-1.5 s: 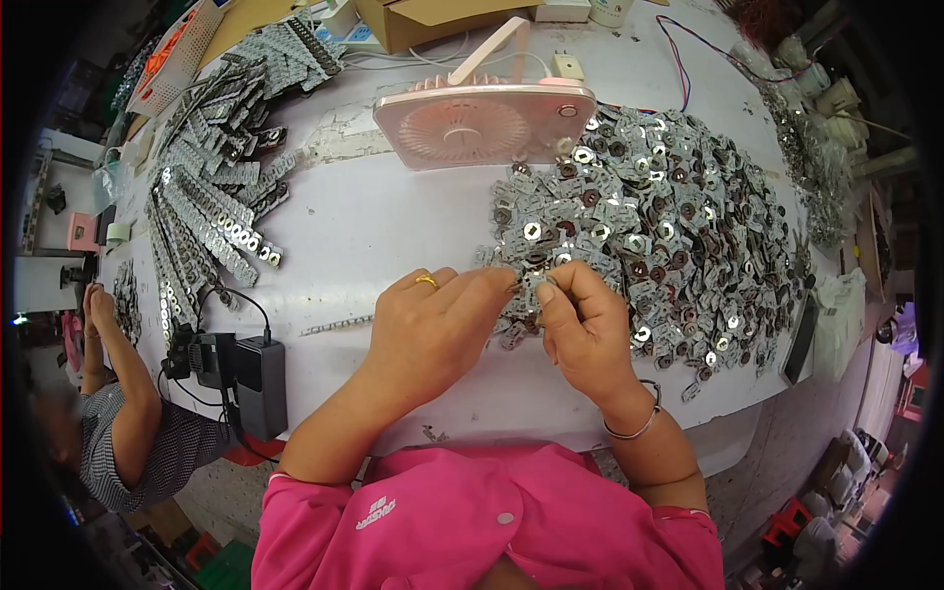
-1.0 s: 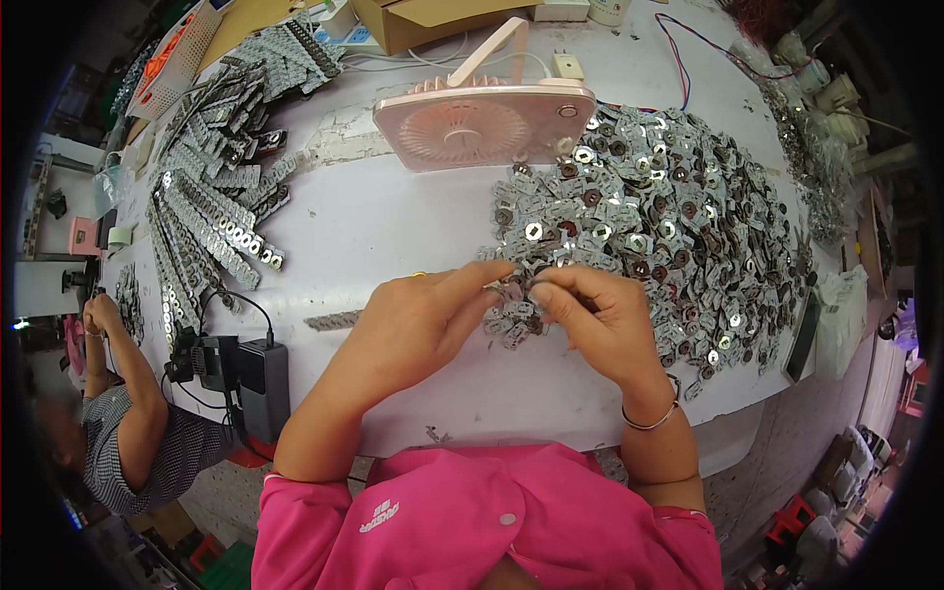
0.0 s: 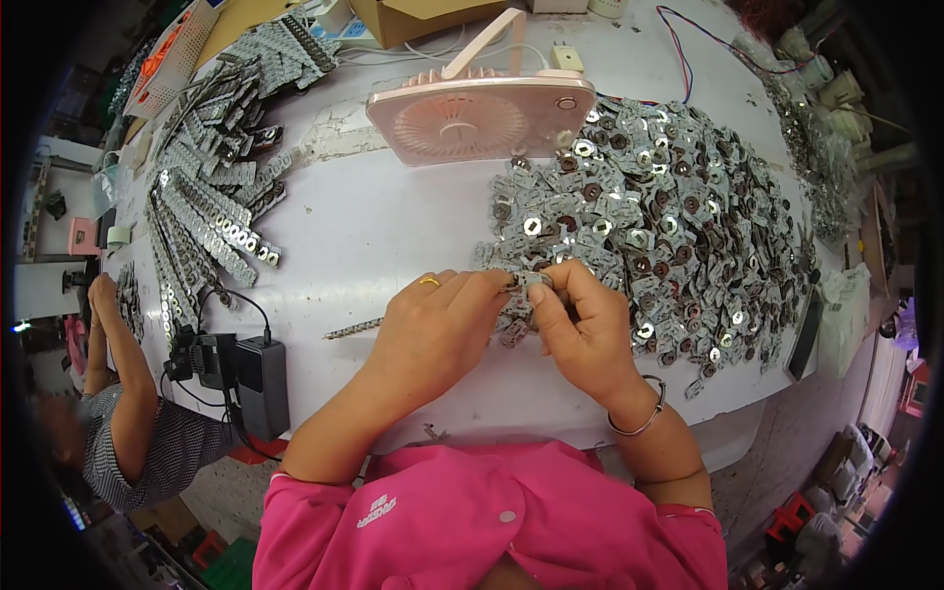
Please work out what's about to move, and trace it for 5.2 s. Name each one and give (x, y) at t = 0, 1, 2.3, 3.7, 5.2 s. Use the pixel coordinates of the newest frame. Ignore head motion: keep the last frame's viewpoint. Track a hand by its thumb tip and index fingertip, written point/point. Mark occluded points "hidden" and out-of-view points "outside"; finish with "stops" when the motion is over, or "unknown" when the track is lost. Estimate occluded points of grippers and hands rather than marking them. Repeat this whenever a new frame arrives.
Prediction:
perforated metal strip: (435, 304) (446, 331) (439, 315) (439, 314) (460, 290)
left hand: (493, 302)/(500, 281) (492, 348)/(484, 346) (485, 332)/(485, 317) (475, 323)/(480, 310) (488, 298)/(508, 264)
right hand: (532, 292)/(539, 299) (521, 322)/(511, 333) (525, 315)/(522, 320) (530, 311)/(521, 309) (547, 273)/(552, 278)

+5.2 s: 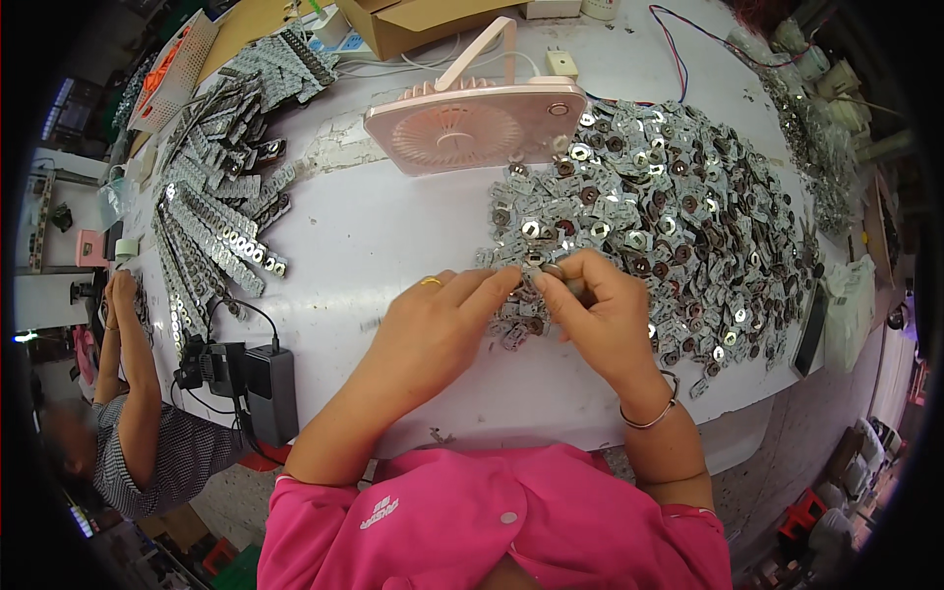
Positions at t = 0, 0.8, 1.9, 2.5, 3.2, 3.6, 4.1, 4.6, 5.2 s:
perforated metal strip: (460, 296) (461, 323) (477, 287) (464, 302) (470, 315) (478, 304) (484, 296) (495, 282) (474, 312)
left hand: (488, 303)/(507, 270) (488, 338)/(483, 337) (496, 305)/(515, 278) (503, 310)/(516, 284) (492, 328)/(489, 322) (507, 316)/(512, 299) (504, 301)/(512, 286) (507, 296)/(530, 261) (489, 317)/(492, 303)
right hand: (546, 277)/(551, 282) (517, 315)/(518, 322) (543, 280)/(547, 292) (567, 270)/(567, 274) (527, 325)/(529, 315) (547, 288)/(543, 295) (546, 281)/(549, 289) (560, 262)/(552, 277) (533, 313)/(530, 302)

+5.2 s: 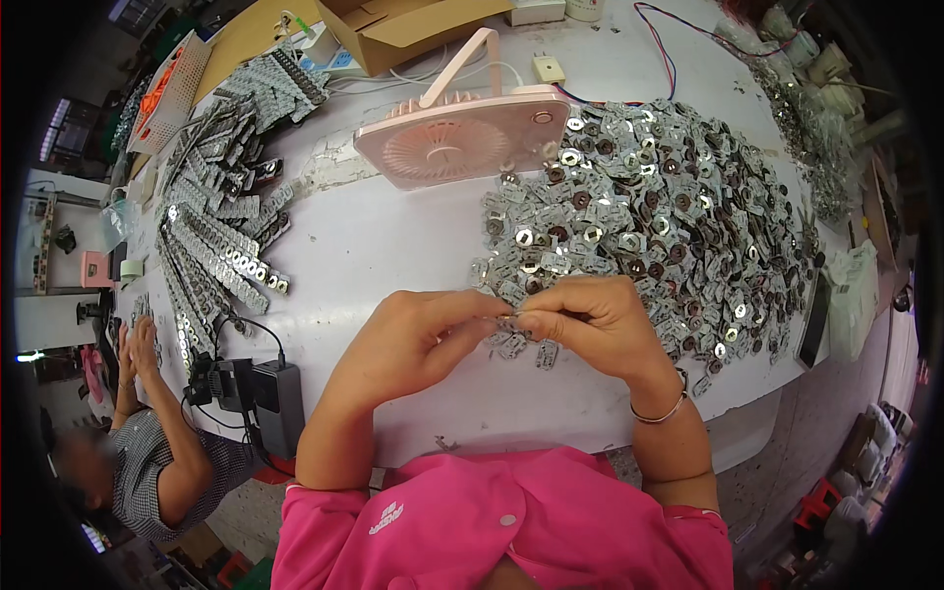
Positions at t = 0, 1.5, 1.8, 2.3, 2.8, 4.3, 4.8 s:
perforated metal strip: (472, 322) (474, 295) (469, 322) (482, 311) (491, 300) (501, 292) (502, 291)
left hand: (487, 326)/(489, 312) (483, 305)/(482, 280) (477, 338)/(484, 315) (499, 331)/(498, 304) (502, 309)/(506, 297) (515, 327)/(525, 312) (502, 304)/(504, 288)
right hand: (529, 320)/(526, 309) (541, 282)/(546, 277) (526, 330)/(527, 337) (538, 295)/(531, 308) (539, 290)/(537, 301) (539, 284)/(545, 298) (538, 280)/(541, 297)

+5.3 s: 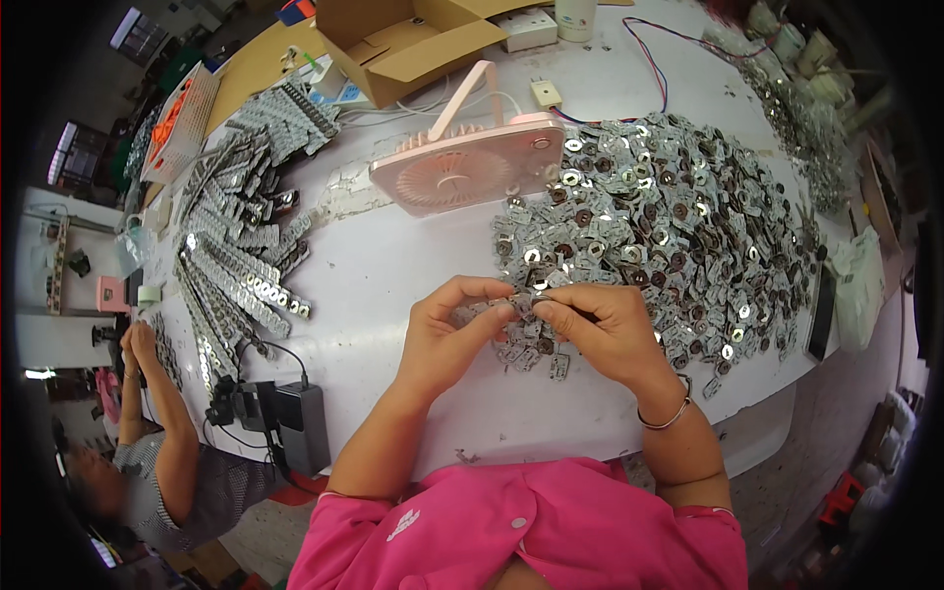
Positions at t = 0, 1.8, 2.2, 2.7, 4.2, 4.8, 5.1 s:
perforated metal strip: (499, 308) (513, 311) (511, 306) (509, 305) (523, 306) (535, 297) (533, 306)

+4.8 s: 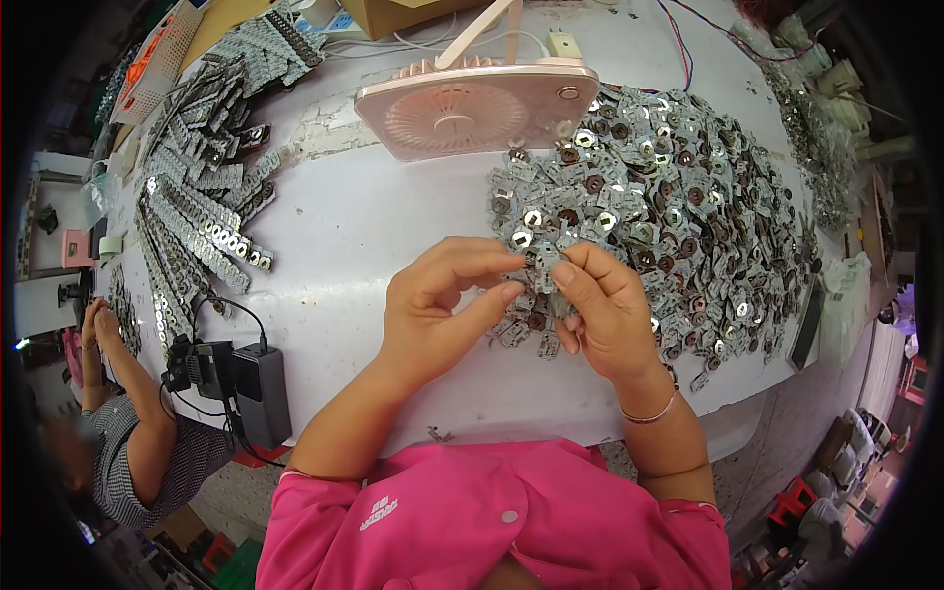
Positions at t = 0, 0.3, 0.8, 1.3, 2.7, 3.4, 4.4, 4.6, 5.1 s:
perforated metal strip: (537, 267) (533, 277) (537, 267) (526, 301) hidden hidden hidden hidden hidden
bunch of metal strips: hidden hidden hidden hidden (175, 149) (182, 135) (195, 137) (238, 182) (291, 227)
left hand: (514, 290)/(514, 263) (507, 286)/(515, 268) (512, 291)/(512, 268) (509, 305)/(525, 276) (349, 219)/(348, 196) (202, 161)/(215, 108) (245, 159)/(267, 122) (310, 231)/(334, 195) (382, 309)/(405, 263)
right hand: (555, 267)/(547, 283) (549, 275)/(547, 293) (563, 265)/(563, 273) (535, 291)/(524, 303) (621, 242)/(628, 250) (586, 250)/(593, 258) (571, 269)/(575, 268) (567, 275)/(571, 277) (559, 280)/(564, 283)

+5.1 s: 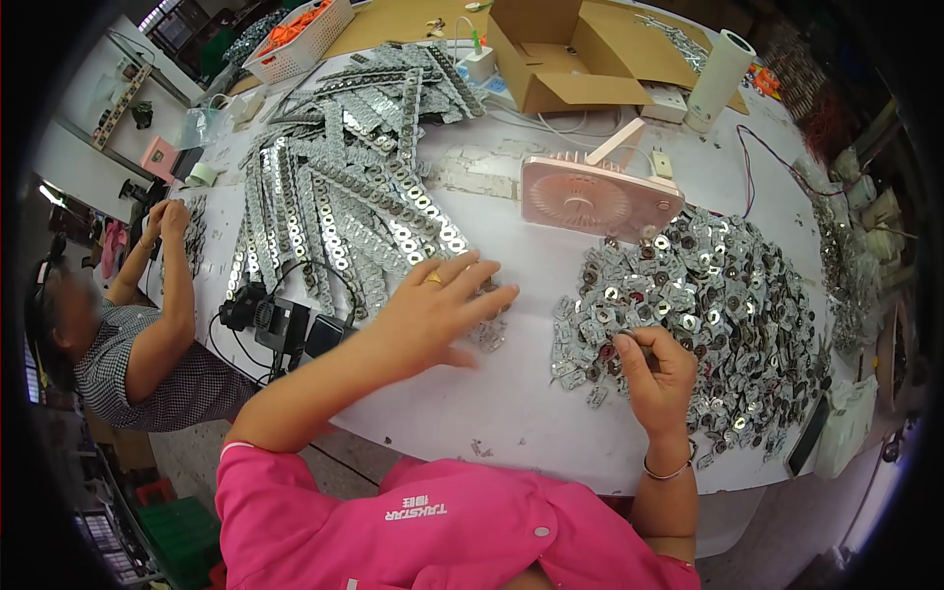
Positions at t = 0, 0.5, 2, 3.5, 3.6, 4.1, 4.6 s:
perforated metal strip: hidden (436, 297) (524, 340) (510, 344) (510, 340) (505, 361) (512, 343)
bunch of metal strips: (413, 236) (430, 261) stops
left hand: (472, 327)/(509, 296) (347, 217)/(370, 198) (571, 345)/(578, 316) (579, 339)/(602, 321) (571, 338)/(591, 321) (568, 373)/(564, 372) (570, 347)/(586, 329)
right hand: (620, 340)/(622, 345) (617, 339)/(620, 341) (632, 335)/(620, 340) (623, 327)/(618, 339) (629, 325)/(628, 336) (595, 365)/(588, 376) (613, 339)/(611, 349)

